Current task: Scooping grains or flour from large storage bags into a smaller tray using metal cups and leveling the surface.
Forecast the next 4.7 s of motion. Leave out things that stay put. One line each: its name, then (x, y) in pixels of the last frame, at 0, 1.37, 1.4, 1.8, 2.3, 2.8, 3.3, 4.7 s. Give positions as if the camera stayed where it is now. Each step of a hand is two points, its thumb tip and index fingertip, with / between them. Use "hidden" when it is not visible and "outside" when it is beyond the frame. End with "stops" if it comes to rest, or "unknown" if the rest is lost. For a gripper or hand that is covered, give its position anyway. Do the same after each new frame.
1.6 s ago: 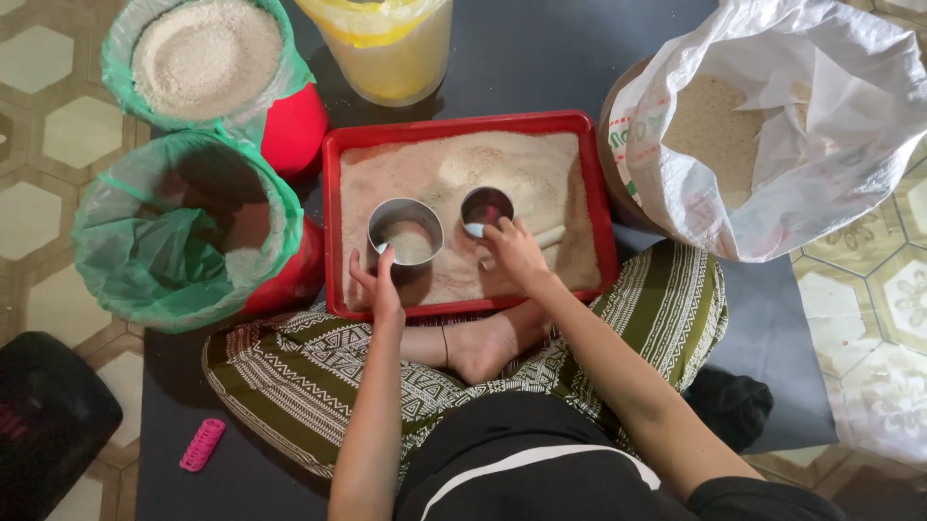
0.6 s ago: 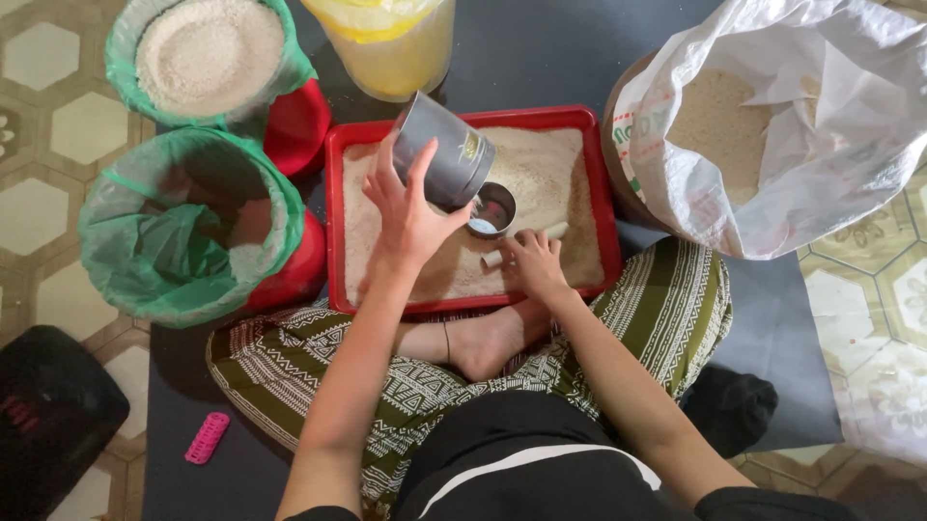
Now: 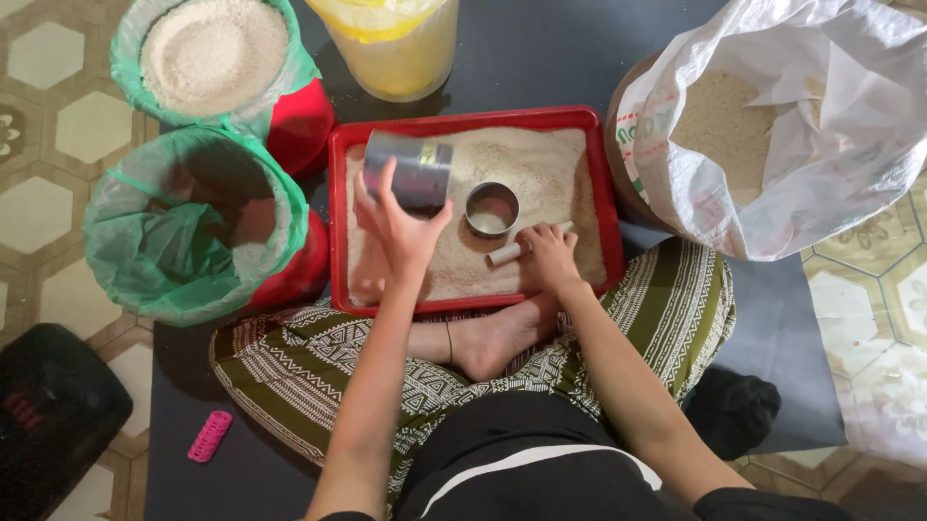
large dark metal cup with yellow label: (407, 171) (382, 227) stops
small steel cup: (491, 210) (491, 210) (491, 210) (496, 207) (442, 213) (113, 339) (170, 302) (474, 240)
short white leveling pipe: (529, 243) (513, 231) (516, 230) (512, 220) stops
left hand: (450, 202)/(395, 159) (442, 235)/(421, 207) (449, 232)/(432, 203) (508, 240)/(488, 173) (479, 232)/(409, 180) (182, 326)/(25, 346) (212, 315)/(131, 241) (495, 268)/(464, 194)
right hand: (522, 257)/(521, 245) (516, 236)/(505, 222) (521, 235)/(511, 221) (522, 259)/(522, 251) (513, 254)/(520, 248) (507, 261)/(501, 228) (503, 258)/(500, 232) (490, 287)/(505, 210)

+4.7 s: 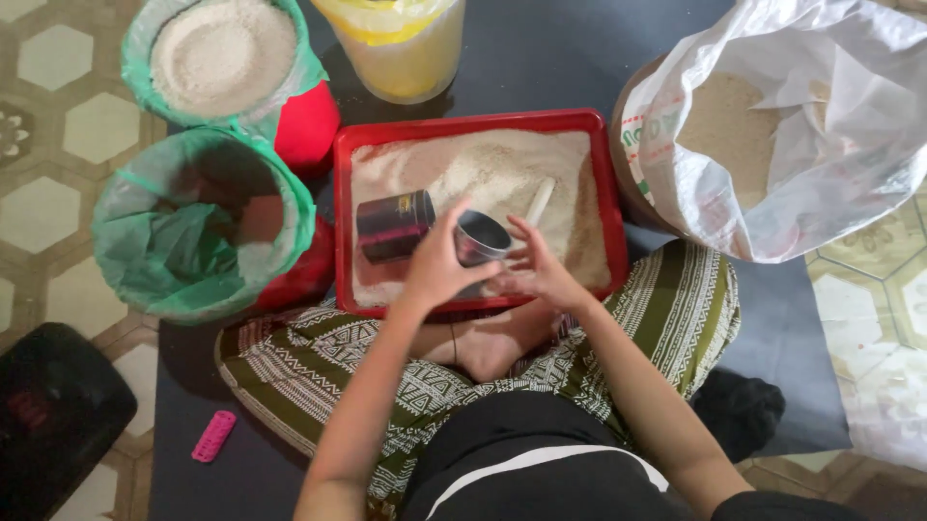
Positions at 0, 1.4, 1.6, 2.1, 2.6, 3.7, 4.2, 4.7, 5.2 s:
large dark metal cup with yellow label: (394, 226) (396, 215) (420, 204) (454, 207) (408, 226) (430, 193) (469, 141) (462, 120) (400, 226)
small steel cup: (479, 242) (529, 213) (537, 205) (532, 201) (514, 196) (494, 208) stops
short white leveling pipe: (537, 204) (537, 204) (537, 204) (537, 204) (537, 204) (537, 204) (537, 204) (537, 204) (572, 211)
left hand: (500, 269)/(469, 195) (438, 235)/(380, 197) (459, 229)/(415, 184) (474, 212)/(419, 193) (394, 218)/(375, 226) (460, 209)/(400, 175) (492, 189)/(474, 136) (484, 181)/(494, 143) (434, 247)/(396, 208)
right hand: (494, 289)/(510, 212) (532, 229)/(542, 231) (538, 216)/(548, 225) (558, 206)/(550, 214) (503, 222)/(509, 224) (529, 235)/(545, 215) (532, 232)/(542, 213) (533, 234)/(546, 209) (552, 227)/(566, 214)

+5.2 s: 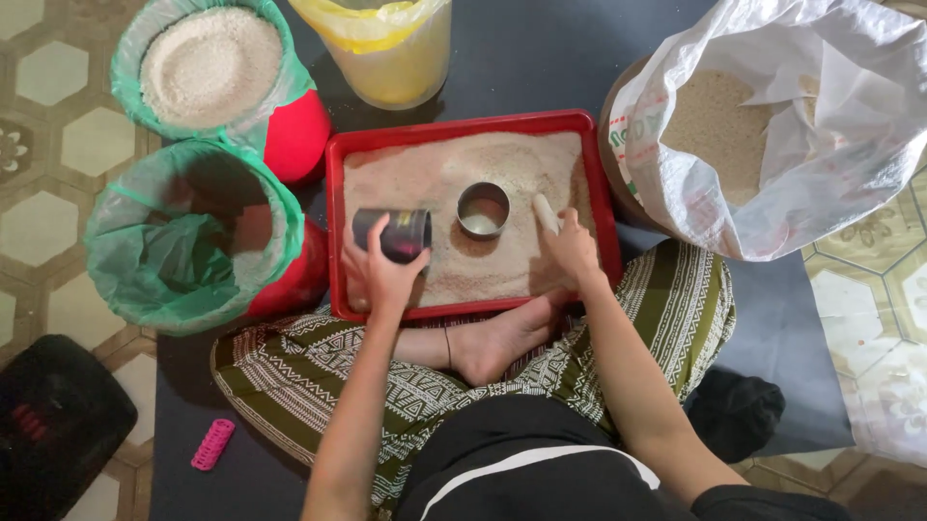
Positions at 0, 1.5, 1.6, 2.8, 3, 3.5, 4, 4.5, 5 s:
small steel cup: (482, 211) (482, 211) (482, 211) (482, 211) (482, 211) (493, 217) (498, 212) (447, 253) (137, 342)
short white leveling pipe: (549, 219) (475, 187) (476, 186) (501, 240) (497, 251) (476, 243) stops
left hand: (428, 254)/(389, 218) (413, 253)/(369, 232) (413, 254)/(369, 232) (414, 254)/(367, 233) (415, 255)/(368, 234) (414, 254)/(367, 233) (418, 257)/(372, 230) (480, 278)/(430, 222) (258, 314)/(125, 316)
right hand: (546, 231)/(560, 217) (485, 201)/(476, 181) (479, 200)/(473, 183) (488, 251)/(480, 235) (483, 260)/(474, 248) (492, 247)/(490, 229) (499, 238)/(509, 230) (464, 277)/(474, 267) (437, 295)/(433, 243)

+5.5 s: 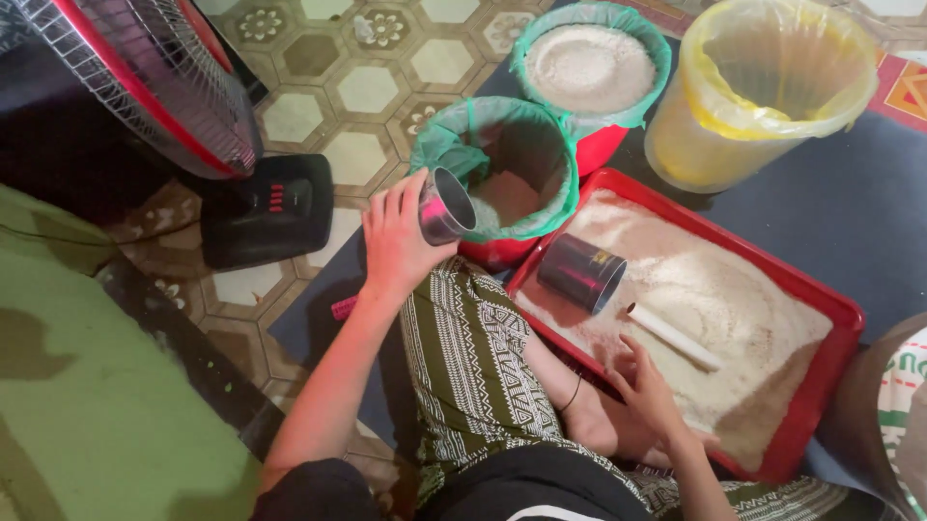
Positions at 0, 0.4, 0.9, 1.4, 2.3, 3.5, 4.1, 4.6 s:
large dark metal cup with yellow label: (582, 272) (582, 272) (582, 272) (582, 272) (582, 272) (582, 272) (586, 293) (639, 298)
small steel cup: (442, 207) (444, 198) (470, 124) (484, 78) (622, 209) (704, 341) (788, 386) (737, 374)
left hand: (456, 240)/(424, 171) (439, 235)/(440, 159) (451, 154)/(478, 76) (436, 116)/(524, 26) (603, 246)/(628, 166) (671, 391)/(683, 365) (624, 323)/(586, 271) (667, 342)/(660, 278)
right hand: (610, 374)/(623, 337) (626, 369)/(632, 340) (643, 372)/(649, 352) (648, 387)/(653, 369) (652, 388)/(662, 365) (695, 352)/(714, 354) (799, 396)/(804, 414) (740, 377)/(740, 392)

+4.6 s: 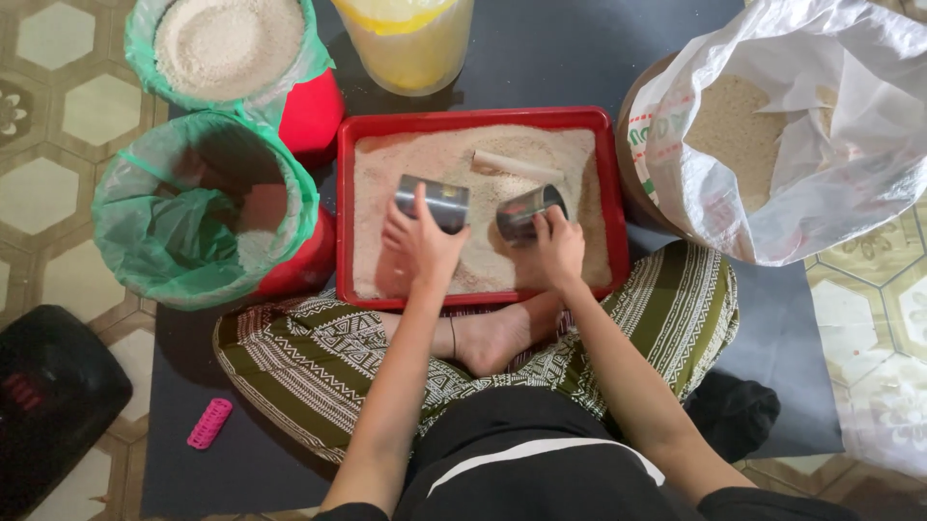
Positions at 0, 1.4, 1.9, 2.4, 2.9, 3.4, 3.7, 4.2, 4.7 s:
large dark metal cup with yellow label: (432, 204) (418, 235) (413, 194) (460, 132) (405, 184) (397, 225) stops
small steel cup: (532, 214) (495, 204) stops
short white leveling pipe: (517, 166) (517, 166) (517, 166) (517, 166) (517, 166) (512, 168) (517, 180) (525, 205) (503, 153)
left hand: (469, 229)/(422, 182) (431, 243)/(384, 227) (444, 212)/(382, 183) (491, 173)/(462, 128) (433, 194)/(374, 171) (438, 241)/(387, 212) stops
right hand: (534, 216)/(543, 226) (494, 240)/(493, 231) (504, 248)/(503, 212) (510, 242)/(511, 206) (540, 200)/(550, 179) (527, 192)/(528, 177) (527, 197)/(534, 191) (525, 210)/(537, 199) (520, 170)/(527, 156)

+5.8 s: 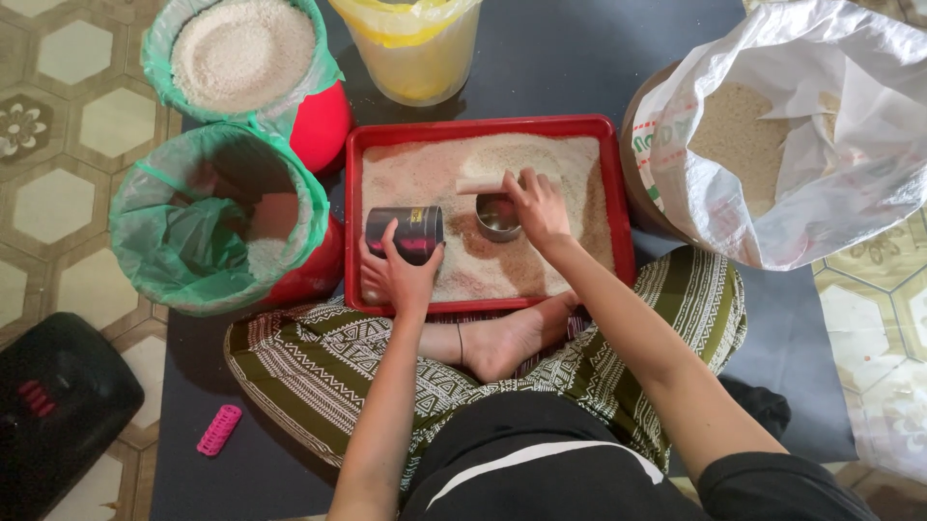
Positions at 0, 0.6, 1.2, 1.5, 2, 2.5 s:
small steel cup: (498, 214) (498, 214) (509, 212) (507, 215) (482, 245) (476, 277)
short white leveling pipe: (504, 184) (517, 232) (522, 249) stops
left hand: (444, 250)/(394, 222) (443, 249)/(394, 220) (445, 248)/(394, 220) (488, 258)/(457, 217) (489, 262)/(463, 228) (503, 316)/(469, 258)
right hand: (513, 186)/(508, 176) (515, 244)/(518, 232) (514, 240)/(521, 233) (508, 248)/(529, 236) (513, 251)/(514, 229) (504, 260)/(492, 234)

